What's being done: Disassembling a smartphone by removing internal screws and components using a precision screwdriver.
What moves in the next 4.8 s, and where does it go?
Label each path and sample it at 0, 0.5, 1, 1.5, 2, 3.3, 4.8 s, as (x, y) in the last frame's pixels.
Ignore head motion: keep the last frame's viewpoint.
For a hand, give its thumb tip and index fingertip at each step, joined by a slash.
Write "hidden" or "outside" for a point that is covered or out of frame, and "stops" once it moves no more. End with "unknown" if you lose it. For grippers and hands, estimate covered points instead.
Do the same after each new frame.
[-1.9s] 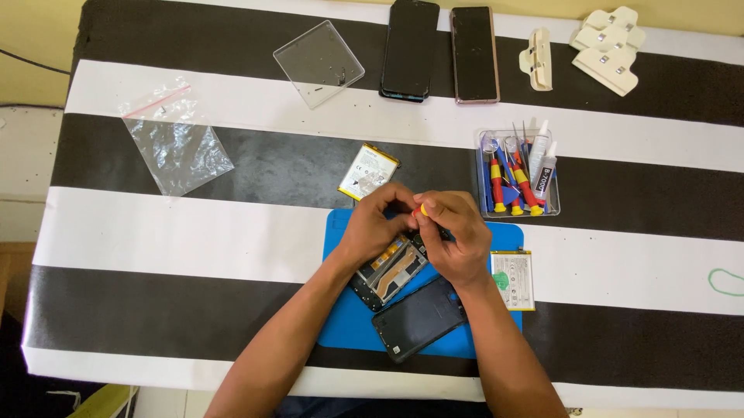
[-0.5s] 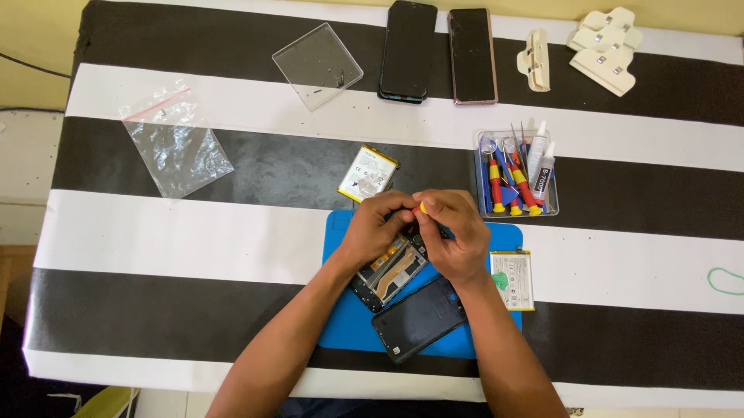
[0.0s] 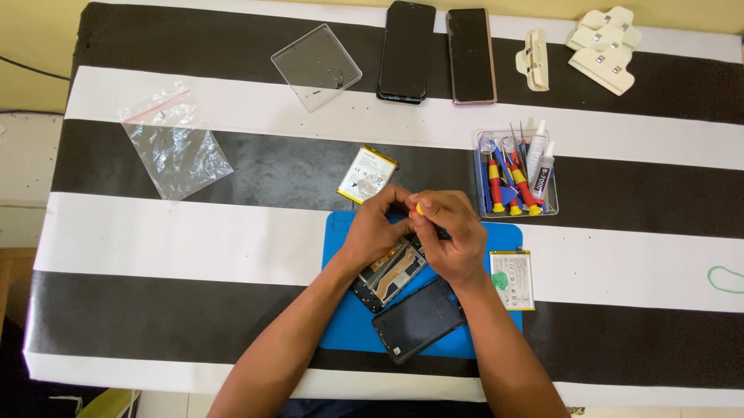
red and yellow precision screwdriver: (416, 210) (419, 209) (428, 207) (448, 205) (446, 201) (436, 199) (440, 195)
left hand: (423, 225)/(417, 205) (413, 209)/(423, 203) (415, 208)/(421, 194) (416, 229)/(430, 196) (412, 233)/(421, 180) (413, 232)/(422, 185) (413, 233)/(424, 187)
right hand: (415, 213)/(419, 202) (421, 208)/(421, 197) (422, 211)/(436, 197) (449, 206)/(461, 193) (445, 201)/(458, 191) (437, 195)/(437, 185) (440, 195)/(449, 179)

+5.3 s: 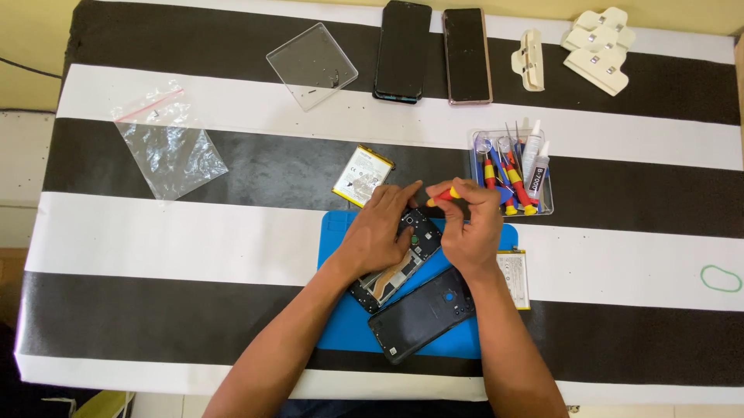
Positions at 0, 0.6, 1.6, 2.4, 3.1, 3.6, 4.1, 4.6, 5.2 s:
red and yellow precision screwdriver: (443, 196) (438, 199) (452, 200) (460, 196) (451, 202) (440, 207) (440, 203) (442, 203) (445, 208)
right hand: (442, 195)/(453, 183) (433, 197)/(445, 187) (451, 203)/(468, 183) (457, 195)/(483, 182) (443, 203)/(465, 191) (435, 207)/(439, 192) (437, 202)/(445, 189) (438, 203)/(445, 188) (445, 204)/(451, 197)

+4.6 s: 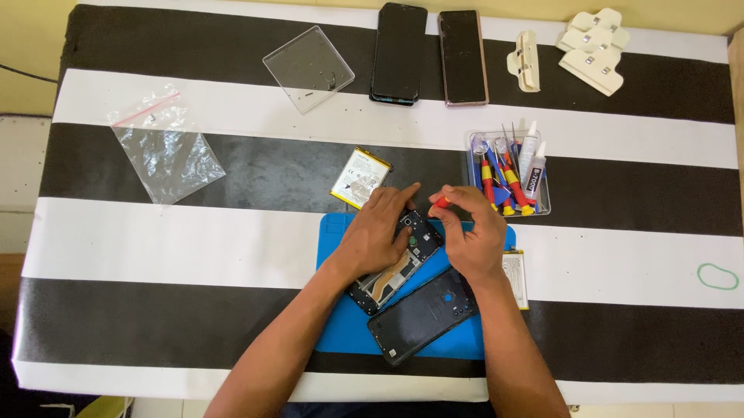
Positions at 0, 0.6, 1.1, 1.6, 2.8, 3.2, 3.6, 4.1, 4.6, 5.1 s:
red and yellow precision screwdriver: (439, 204) (442, 209) (451, 209) (434, 206) (434, 209) (436, 209) (425, 213) (434, 215) stops
right hand: (436, 204)/(443, 189) (443, 205)/(448, 198) (442, 206)/(459, 204) (423, 214)/(437, 185) (421, 217)/(441, 191) (422, 213)/(443, 189) (414, 219)/(422, 192) (433, 215)/(437, 201) (428, 217)/(431, 205) (428, 219)/(432, 205)

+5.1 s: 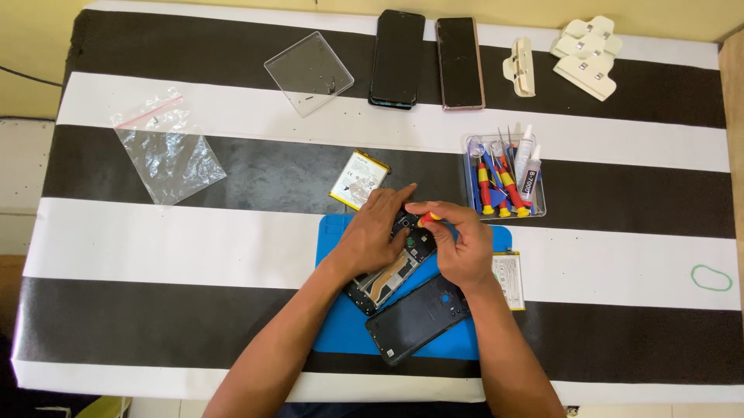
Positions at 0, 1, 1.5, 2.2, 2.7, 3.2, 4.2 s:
red and yellow precision screwdriver: (428, 218) (430, 219) (433, 216) (432, 216) (436, 217) (431, 217) (469, 211)
right hand: (425, 219)/(428, 205) (425, 217)/(425, 206) (432, 214)/(436, 203) (430, 207)/(431, 200) (432, 212)/(442, 206) (429, 218)/(433, 208) (461, 214)/(478, 190)

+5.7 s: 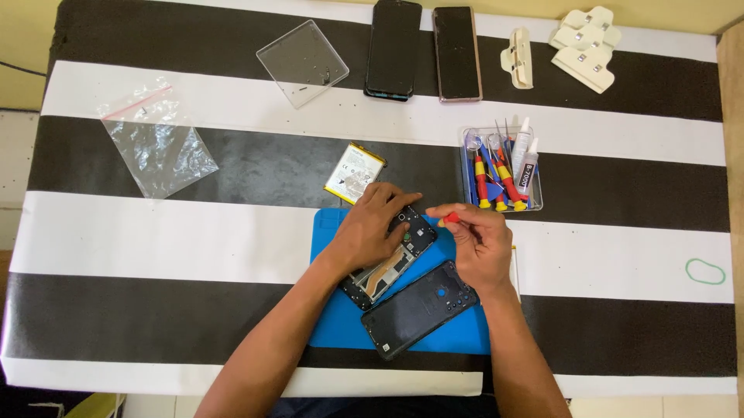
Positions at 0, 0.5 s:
right hand: (449, 219)/(454, 208) (465, 219)/(470, 214)

